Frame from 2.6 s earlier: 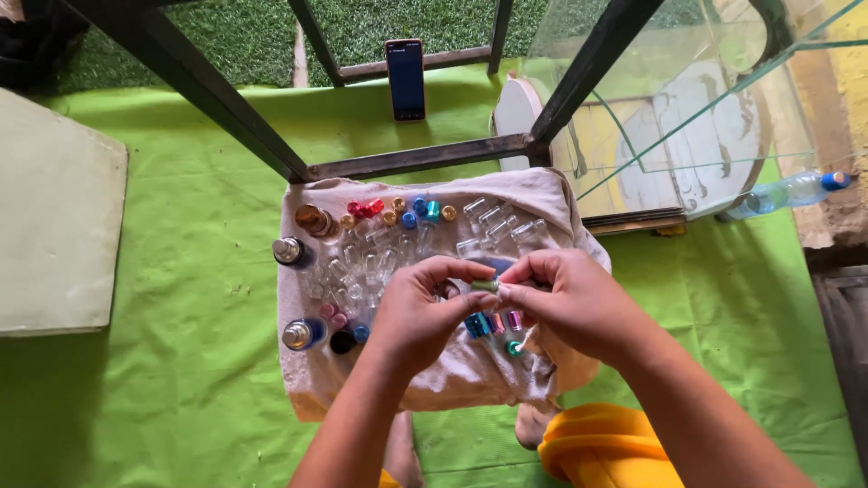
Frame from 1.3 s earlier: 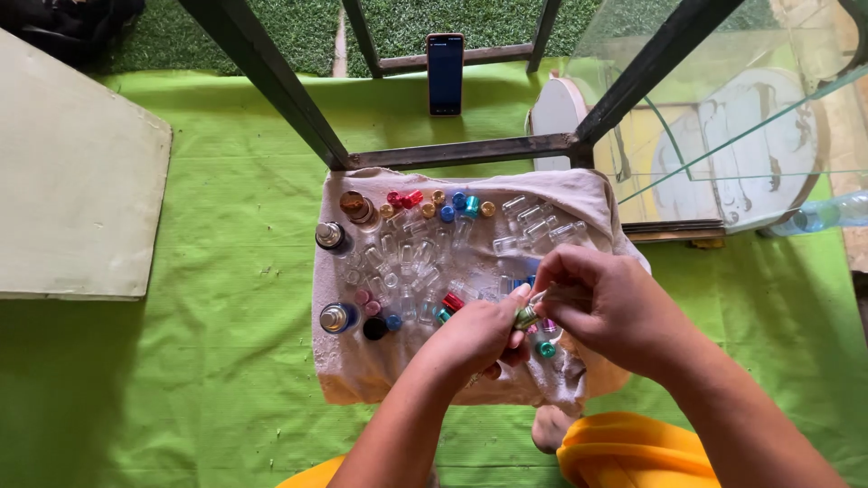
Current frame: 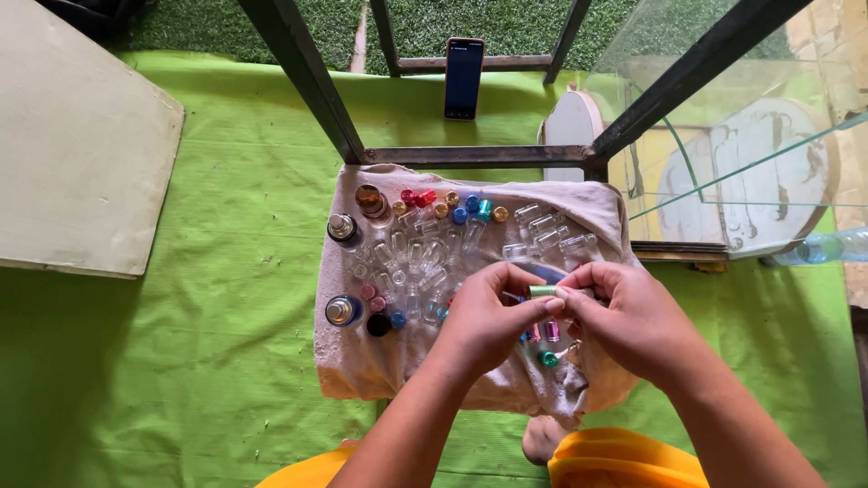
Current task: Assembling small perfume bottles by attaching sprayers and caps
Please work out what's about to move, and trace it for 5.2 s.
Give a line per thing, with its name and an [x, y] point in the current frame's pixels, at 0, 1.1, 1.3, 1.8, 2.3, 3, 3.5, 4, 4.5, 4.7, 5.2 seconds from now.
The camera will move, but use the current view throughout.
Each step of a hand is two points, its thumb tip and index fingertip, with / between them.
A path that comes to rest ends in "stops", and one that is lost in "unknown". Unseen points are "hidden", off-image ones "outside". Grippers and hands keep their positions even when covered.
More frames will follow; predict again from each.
green metallic bottle cap: [542, 291] [535, 274] [532, 269] [532, 285] [526, 287] [527, 291] [543, 272] [525, 292] [537, 268] [544, 261] [530, 276]
left hand: [561, 308]/[548, 291] [528, 259]/[528, 298] [544, 279]/[540, 259] [527, 263]/[529, 302] [521, 250]/[539, 310] [527, 250]/[524, 316] [534, 265]/[539, 270] [529, 256]/[520, 316] [529, 252]/[531, 259] [561, 270]/[560, 252] [525, 245]/[529, 298]
right hand: [562, 296]/[554, 295] [554, 275]/[537, 282] [550, 282]/[546, 273] [539, 294]/[544, 282] [543, 297]/[542, 284] [535, 298]/[537, 286] [544, 276]/[550, 268] [527, 308]/[529, 295] [540, 280]/[550, 267] [548, 270]/[557, 262] [534, 299]/[542, 277]

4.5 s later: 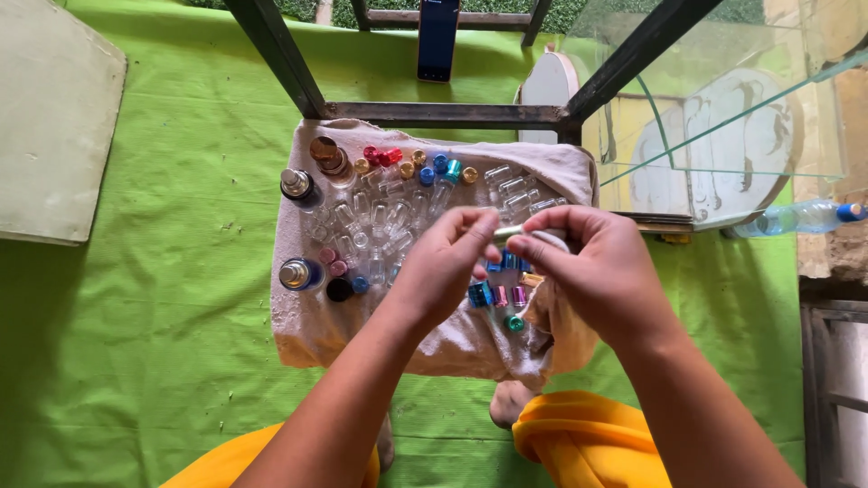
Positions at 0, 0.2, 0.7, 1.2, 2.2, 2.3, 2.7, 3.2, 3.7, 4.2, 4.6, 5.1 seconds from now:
green metallic bottle cap: [507, 232] [514, 224] [500, 241] [489, 228] [517, 252] [521, 245] [518, 247] [520, 231] [525, 228] [519, 227] [513, 236] [514, 244]
left hand: [499, 215]/[502, 224] [531, 233]/[531, 215] [495, 207]/[498, 265] [484, 210]/[491, 227] [527, 268]/[524, 226] [531, 272]/[519, 211] [519, 262]/[524, 217] [529, 250]/[530, 209] [518, 244]/[526, 213] [511, 230]/[515, 225] [521, 247]/[511, 243] [524, 251]/[504, 262]
right hand: [510, 244]/[520, 231] [517, 233]/[527, 226] [503, 264]/[511, 241] [509, 284]/[502, 268] [515, 236]/[518, 225] [530, 228]/[533, 220] [517, 229]/[520, 228] [530, 236]/[516, 239] [512, 243]/[504, 256] [525, 208]/[526, 262] [521, 217]/[528, 276] [508, 235]/[511, 222]

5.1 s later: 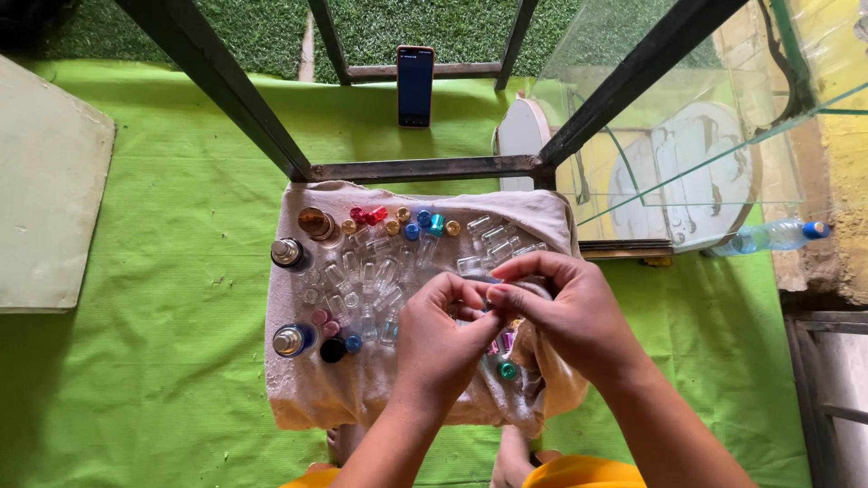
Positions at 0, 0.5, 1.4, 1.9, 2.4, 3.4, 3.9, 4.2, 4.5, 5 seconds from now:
green metallic bottle cap: [497, 297] [498, 308] [491, 287] [490, 309] [486, 309] [483, 300] [480, 299] [483, 297] [484, 300] [489, 289]
small clear glass vial: hidden hidden hidden hidden hidden [426, 285] [426, 286] [428, 286] [434, 288] [456, 287]
left hand: [507, 303]/[489, 314] [500, 323]/[474, 304] [490, 287]/[479, 266] [447, 295]/[435, 246] [459, 285]/[448, 256] [450, 279]/[446, 260] [454, 277]/[447, 259] [457, 277]/[452, 261] [459, 282]/[454, 262] [461, 271]/[457, 252]
right hand: [491, 289]/[493, 275] [500, 297]/[502, 288] [480, 305]/[469, 274] [497, 326]/[483, 298] [491, 325]/[480, 303] [475, 320]/[479, 310] [478, 317]/[483, 313] [482, 305]/[478, 315] [485, 296]/[488, 323] [499, 278]/[501, 321]

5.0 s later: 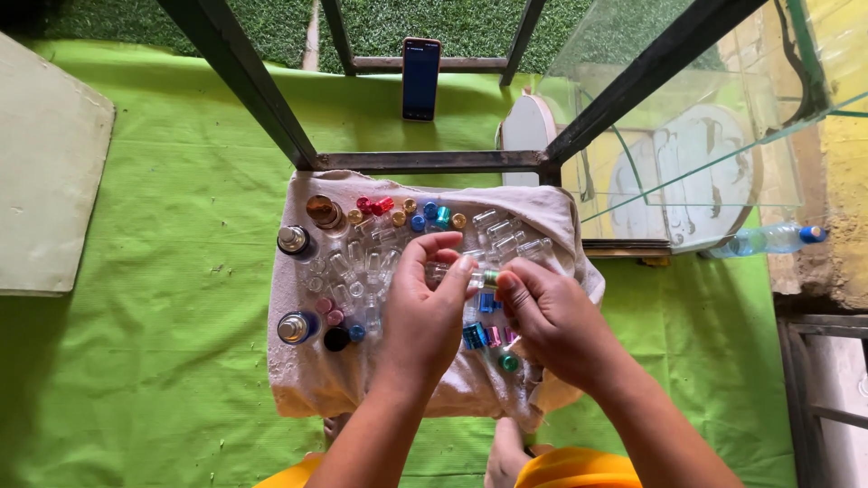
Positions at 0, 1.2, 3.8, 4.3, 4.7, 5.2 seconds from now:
green metallic bottle cap: [491, 278] hidden outside outside outside outside
small clear glass vial: [458, 275] hidden outside outside outside outside
off-white towel: [431, 296] [429, 293] hidden hidden hidden [461, 287]
left hand: [464, 260]/[459, 241] [500, 298]/[494, 299] unknown
right hand: [502, 268]/[502, 311] [505, 268]/[534, 308] outside outside outside [529, 342]/[541, 271]

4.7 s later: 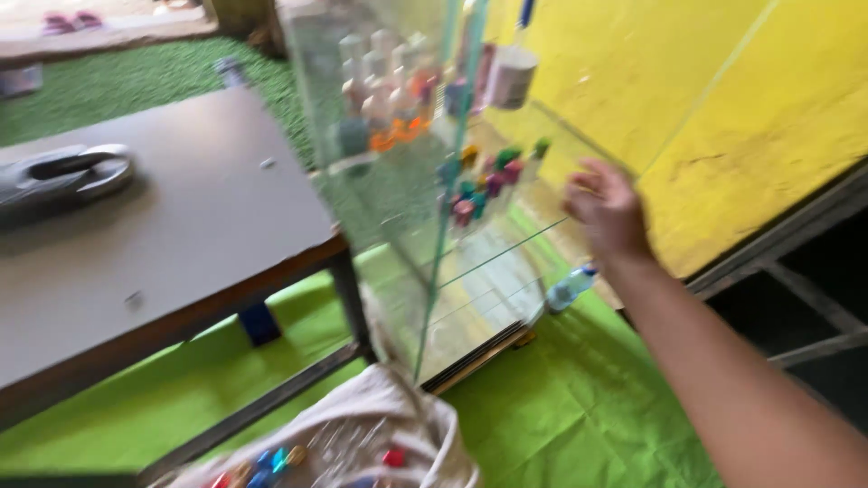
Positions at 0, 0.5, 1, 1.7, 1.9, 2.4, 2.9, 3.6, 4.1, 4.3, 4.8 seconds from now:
right hand: [569, 191]/[587, 163] outside/[370, 474] [382, 456]/[392, 443] [405, 483]/[397, 470] [413, 483]/[406, 476] outside outside outside outside outside outside

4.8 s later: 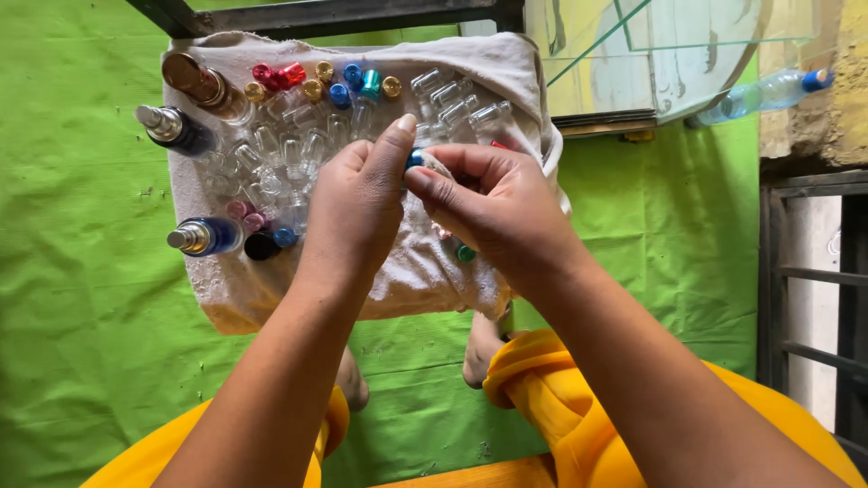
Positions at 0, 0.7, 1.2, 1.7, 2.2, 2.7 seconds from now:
blue metallic bottle cap: [415, 161] [406, 150] [399, 182] [397, 171] [387, 187] [426, 155]
off-white towel: [364, 179] [350, 177] [345, 175] [338, 180] [341, 180] [361, 175]
left hand: [408, 120]/[379, 180] [398, 118]/[403, 148] [382, 126]/[419, 218] [379, 119]/[420, 185] [352, 130]/[407, 205] [396, 139]/[450, 193]
right hand: [413, 176]/[400, 171] [414, 174]/[467, 153] [402, 189]/[422, 156] [410, 165]/[417, 155] [399, 206]/[393, 184] [432, 176]/[434, 158]

